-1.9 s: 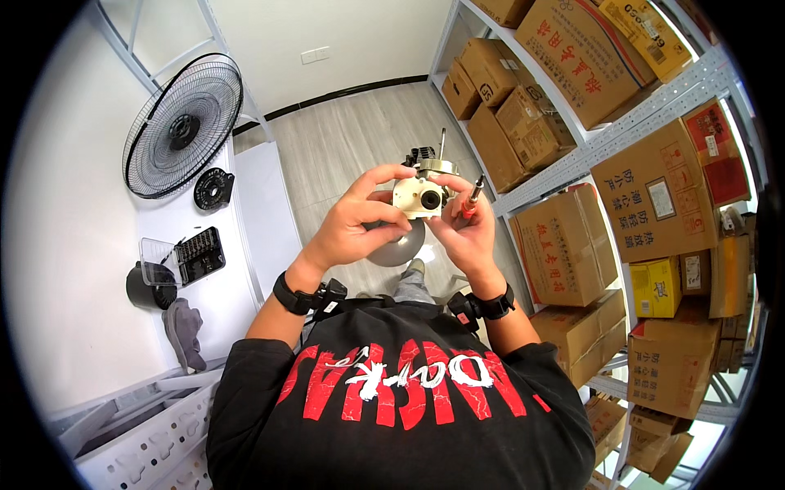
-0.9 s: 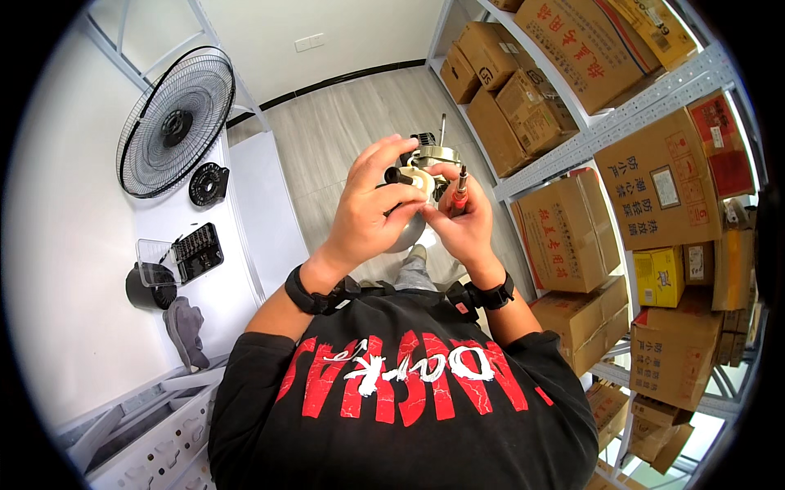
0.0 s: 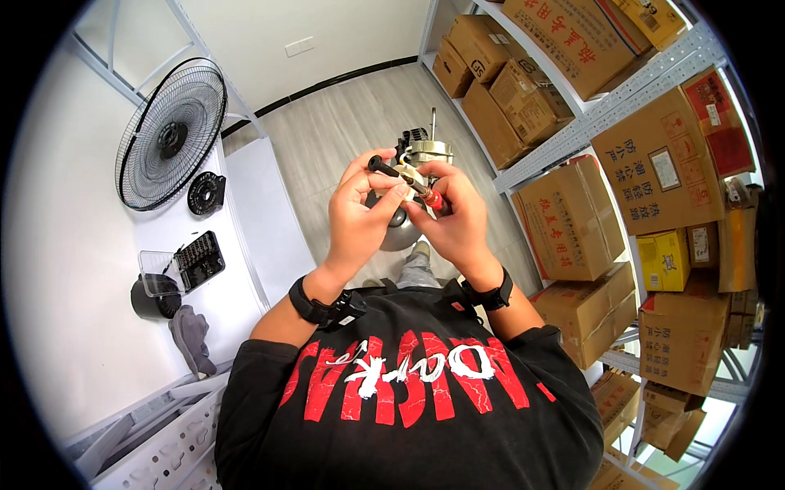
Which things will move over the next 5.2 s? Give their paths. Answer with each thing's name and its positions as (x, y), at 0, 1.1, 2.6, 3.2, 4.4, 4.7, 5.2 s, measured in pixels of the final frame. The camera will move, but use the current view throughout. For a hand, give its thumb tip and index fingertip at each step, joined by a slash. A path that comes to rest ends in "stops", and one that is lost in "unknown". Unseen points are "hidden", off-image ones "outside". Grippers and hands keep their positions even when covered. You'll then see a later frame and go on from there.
cream plastic fan gearbox with black knob: (407, 180) (411, 185) (416, 188) (418, 187) (417, 195) (413, 195) (399, 189)
red and black screwdriver: (432, 198) (428, 197) (436, 205) (442, 211) (451, 212) (452, 205) (448, 189)
left hand: (402, 188)/(402, 185) (405, 195)/(409, 191) (405, 198)/(408, 179) (412, 200)/(413, 179) (420, 201)/(413, 184) (413, 203)/(403, 174) (400, 209)/(394, 170)
right hand: (408, 204)/(435, 197) (415, 208)/(439, 199) (421, 211)/(444, 204) (425, 211)/(449, 207) (425, 216)/(453, 213) (422, 214)/(443, 205) (424, 205)/(431, 185)

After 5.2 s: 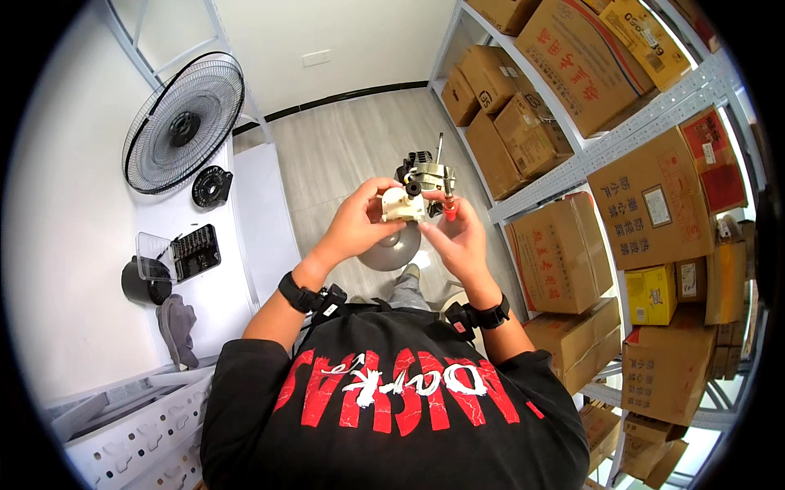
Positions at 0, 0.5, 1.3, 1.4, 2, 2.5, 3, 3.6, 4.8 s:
cream plastic fan gearbox with black knob: (404, 205) (374, 196) (376, 196) (376, 196) (379, 200) (377, 202) (376, 207) (376, 208) (382, 209)
red and black screwdriver: (450, 209) (449, 219) (435, 221) (436, 221) (436, 224) (431, 222) (428, 226) (429, 230) (434, 230)
left hand: (402, 224)/(401, 186) (369, 208)/(374, 176) (369, 210)/(376, 178) (369, 210)/(376, 177) (373, 208)/(379, 181) (370, 208)/(378, 182) (371, 214)/(378, 188) (372, 219)/(379, 191) (380, 218)/(387, 192)
right hand: (426, 222)/(435, 204) (462, 236)/(465, 221) (449, 238)/(452, 223) (449, 238)/(452, 224) (448, 238)/(451, 228) (445, 234)/(452, 216) (445, 236)/(453, 223) (447, 243)/(453, 225) (449, 242)/(457, 227)

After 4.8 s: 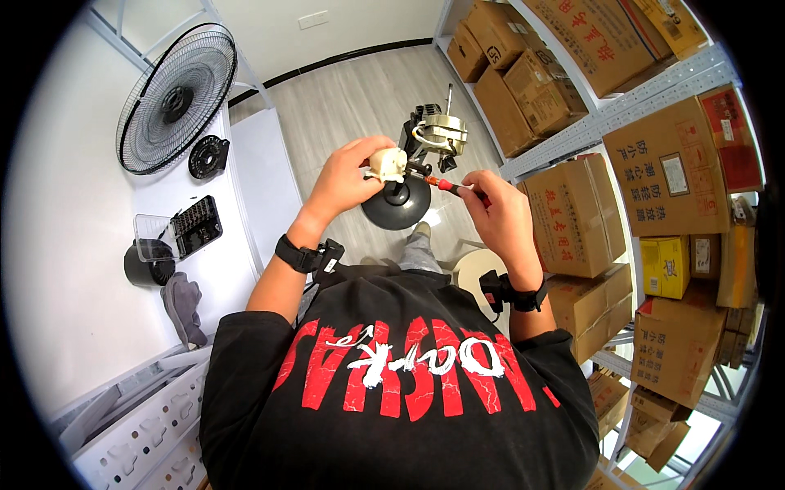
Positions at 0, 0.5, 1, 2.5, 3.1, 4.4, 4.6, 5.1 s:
cream plastic fan gearbox with black knob: (388, 164) (387, 165) (391, 174) (386, 163) (403, 182) (425, 194) stops
red and black screwdriver: (445, 185) (442, 186) (443, 198) (433, 188) (428, 185) (449, 188) stops
left hand: (386, 174)/(392, 146) (385, 176)/(392, 147) (385, 184)/(396, 157) (382, 168)/(390, 160) (402, 190)/(404, 165) (410, 204)/(428, 180) (412, 200)/(421, 171) (412, 182)/(407, 165)
right hand: (462, 198)/(470, 182) (460, 201)/(467, 184) (456, 209)/(462, 199) (428, 197)/(426, 189) (425, 194)/(423, 189) (433, 197)/(443, 196) (434, 191)/(444, 193) (432, 190)/(445, 194)

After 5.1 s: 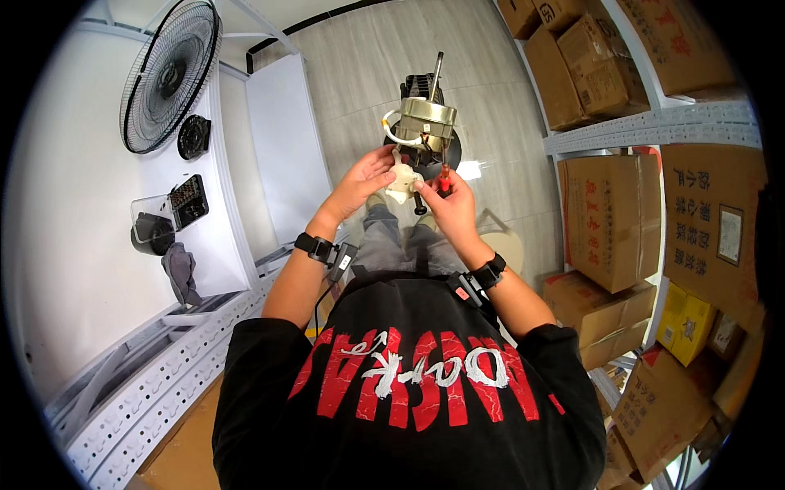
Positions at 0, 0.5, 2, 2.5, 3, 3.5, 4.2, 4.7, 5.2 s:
cream plastic fan gearbox with black knob: (404, 183) (406, 176) (400, 155) (381, 148) (375, 139) (387, 153) (390, 89) (424, 86) (423, 86)
red and black screwdriver: (444, 180) (445, 180) (461, 152) (471, 146) (475, 149) (478, 151) (485, 159) (491, 150) (503, 135)
left hand: (392, 174)/(396, 147) (399, 168)/(400, 152) (378, 143)/(393, 145) (363, 131)/(378, 139) (363, 121)/(375, 124) (376, 139)/(384, 131) (379, 67)/(393, 79) (431, 64)/(424, 80) (411, 65)/(420, 79)
right hand: (417, 184)/(434, 191) (419, 179)/(433, 189) (435, 165)/(439, 152) (445, 161)/(449, 148) (449, 162)/(454, 149) (452, 163)/(457, 150) (459, 168)/(465, 158) (469, 155)/(473, 148) (481, 142)/(484, 137)

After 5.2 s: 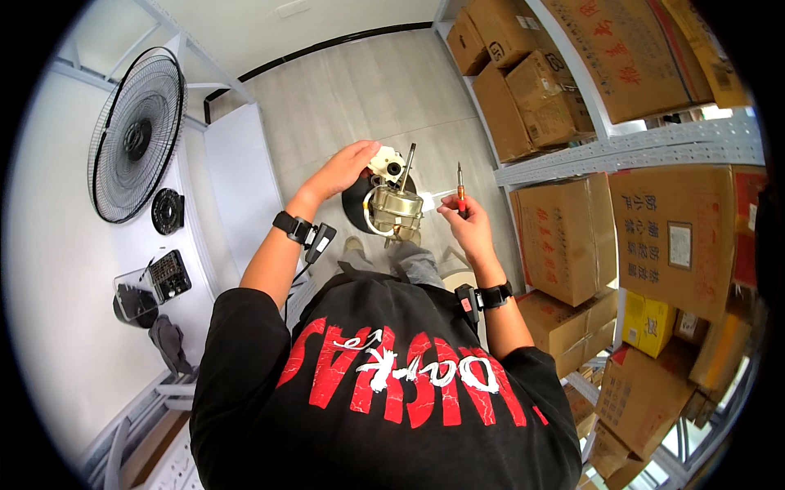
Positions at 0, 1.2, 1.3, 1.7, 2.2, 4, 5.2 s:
cream plastic fan gearbox with black knob: (388, 163) (384, 164) (386, 166) (387, 147) (387, 151) (400, 132) (391, 135)
red and black screwdriver: (461, 201) (435, 171) (439, 176) (445, 193) (441, 192) (425, 197) (438, 183)
left hand: (376, 144)/(383, 154) (383, 146)/(370, 160) (385, 151)/(374, 157) (383, 137)/(386, 147) (385, 133)/(384, 143) (388, 120)/(399, 126) (383, 125)/(394, 126)
right hand: (441, 210)/(444, 204) (418, 179)/(415, 171) (422, 182)/(420, 174) (428, 194)/(426, 186) (423, 192)/(420, 186) (400, 203)/(407, 190) (427, 205)/(429, 190)

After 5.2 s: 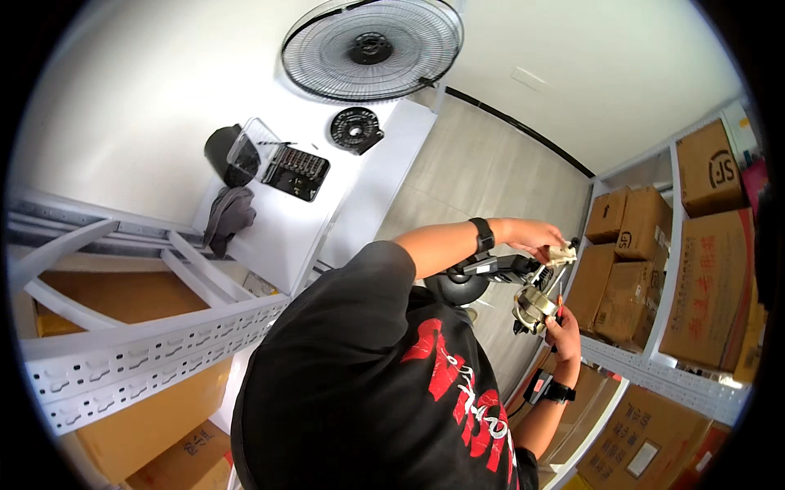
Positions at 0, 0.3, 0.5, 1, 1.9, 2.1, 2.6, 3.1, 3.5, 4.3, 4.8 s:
cream plastic fan gearbox with black knob: (559, 255) (550, 255) (545, 249) (545, 245) (504, 264) (500, 269) (475, 297) (481, 302) (488, 313) (488, 312) (501, 310)
red and black screwdriver: (561, 309) (555, 308) (556, 306) (557, 310) (550, 316) (552, 314) (544, 306) (546, 314) (548, 310) stops
left hand: (563, 245)/(563, 251) (547, 245)/(552, 248) (546, 239)/(549, 244) (544, 236)/(544, 242) (501, 257)/(505, 259) (496, 261)/(502, 262) (464, 297)/(473, 287) (473, 304)/(478, 292) (480, 318)/(484, 304) (486, 318)/(486, 303) (499, 316)/(494, 311)
right hand: (545, 317)/(547, 308) (538, 317)/(542, 307) (539, 317)/(542, 309) (542, 314)/(544, 310) (543, 308)/(536, 315) (542, 310)/(537, 318) (531, 318)/(531, 311) (536, 315)/(531, 316) (531, 319)/(531, 309) (522, 320)/(533, 301) (523, 314)/(534, 301)

